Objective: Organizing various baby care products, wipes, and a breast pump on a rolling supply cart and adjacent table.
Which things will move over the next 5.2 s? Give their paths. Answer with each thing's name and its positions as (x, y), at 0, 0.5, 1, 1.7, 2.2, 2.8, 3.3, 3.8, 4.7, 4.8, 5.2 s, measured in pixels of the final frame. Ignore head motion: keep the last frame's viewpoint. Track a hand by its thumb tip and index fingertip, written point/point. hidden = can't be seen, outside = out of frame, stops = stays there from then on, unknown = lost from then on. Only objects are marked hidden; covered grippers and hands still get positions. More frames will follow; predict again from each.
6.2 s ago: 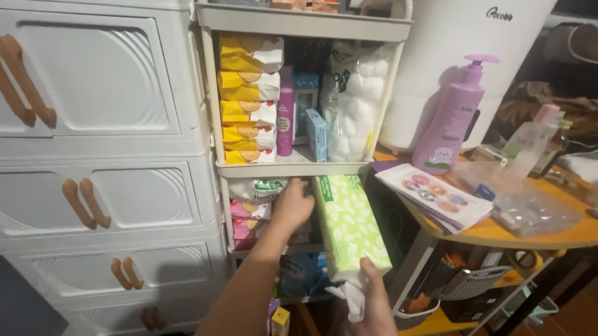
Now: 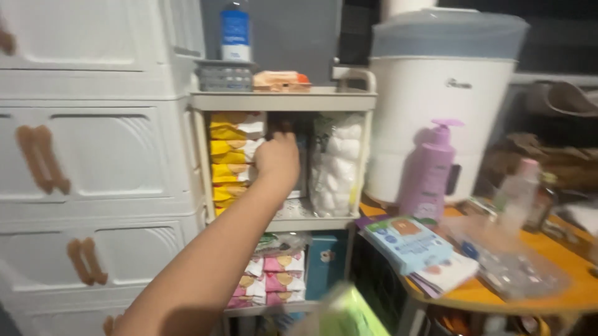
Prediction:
green leaf-patterned tissue pack: hidden hidden outside hidden hidden (434, 201) (338, 162) (420, 171) (337, 176) (318, 171) (292, 171)
slim magenta spray bottle: hidden (324, 161) (452, 191) (485, 183) (464, 176) stops
teal and white device box: (300, 173) (300, 173) (300, 173) (300, 173) (300, 173) (309, 187) (301, 208) (277, 160) (293, 151) (293, 151) hidden
left hand: (288, 151)/(284, 137) (320, 170)/(311, 147) (407, 126)/(381, 123) (480, 158)/(455, 124) (340, 137)/(330, 115) (298, 184)/(301, 166) (288, 215)/(298, 190) (304, 168)/(302, 152) (276, 182)/(283, 150) (266, 206)/(276, 165) (302, 226)/(291, 211)

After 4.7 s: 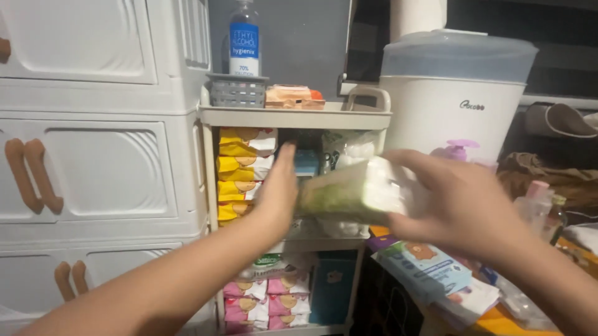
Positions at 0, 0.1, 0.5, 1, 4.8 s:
green leaf-patterned tissue pack: (348, 191) (328, 187) (295, 186) stops
slim magenta spray bottle: (480, 196) (480, 196) (480, 196) (480, 196) (289, 194)
left hand: (282, 196)/(289, 165) (274, 220)/(284, 180) (308, 241)/(297, 225) (313, 231)/(299, 226) outside/(254, 335)
right hand: (393, 218)/(385, 155) (358, 207)/(353, 148) (302, 167)/(300, 153) (305, 190)/(311, 160) (288, 170)/(308, 157)

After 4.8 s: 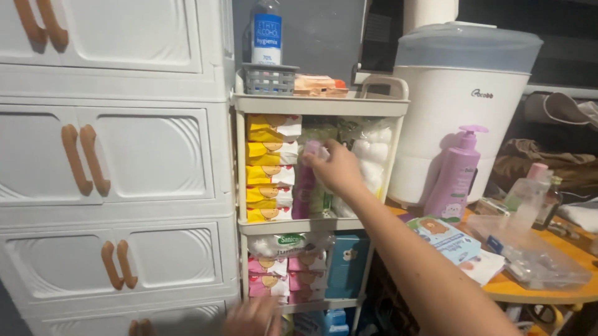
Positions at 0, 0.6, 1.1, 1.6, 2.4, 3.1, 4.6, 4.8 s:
light blue box with bear picture: (444, 240) (444, 240) (444, 240) (422, 234) (327, 202) (326, 197) (315, 203) (320, 204)
left hand: (273, 330)/(273, 312) (295, 220)/(304, 200) (358, 260)/(346, 225) (423, 279)/(379, 222) (308, 253)/(306, 222) (306, 253)/(304, 222) (291, 203)/(294, 182) (305, 207)/(310, 179)
right hand: (304, 158)/(322, 145) (462, 126)/(473, 108) (464, 206)/(485, 208) (441, 235)/(437, 206) (338, 191)/(325, 180) (336, 185)/(341, 182) (335, 205)/(326, 182) (328, 206)/(323, 183)

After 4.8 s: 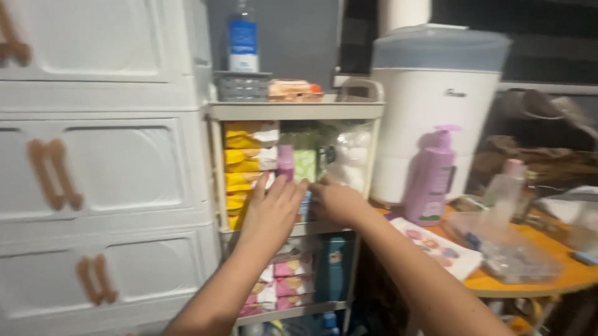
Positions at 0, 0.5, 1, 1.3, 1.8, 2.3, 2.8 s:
lilac pump bottle: (431, 179) (431, 179) (443, 147) (336, 152) (317, 161) (309, 167) (306, 165)
left hand: (293, 209)/(296, 182) (297, 211)/(300, 197) (298, 211)/(301, 200) (297, 213)/(300, 201) (297, 209)/(301, 200) (297, 211)/(300, 187) (295, 213)/(300, 190)
right hand: (316, 207)/(310, 186) (446, 154)/(471, 130) (426, 151)/(463, 109) (330, 157)/(351, 126) (305, 169)/(324, 141) (299, 172)/(322, 156) (295, 170)/(322, 156)

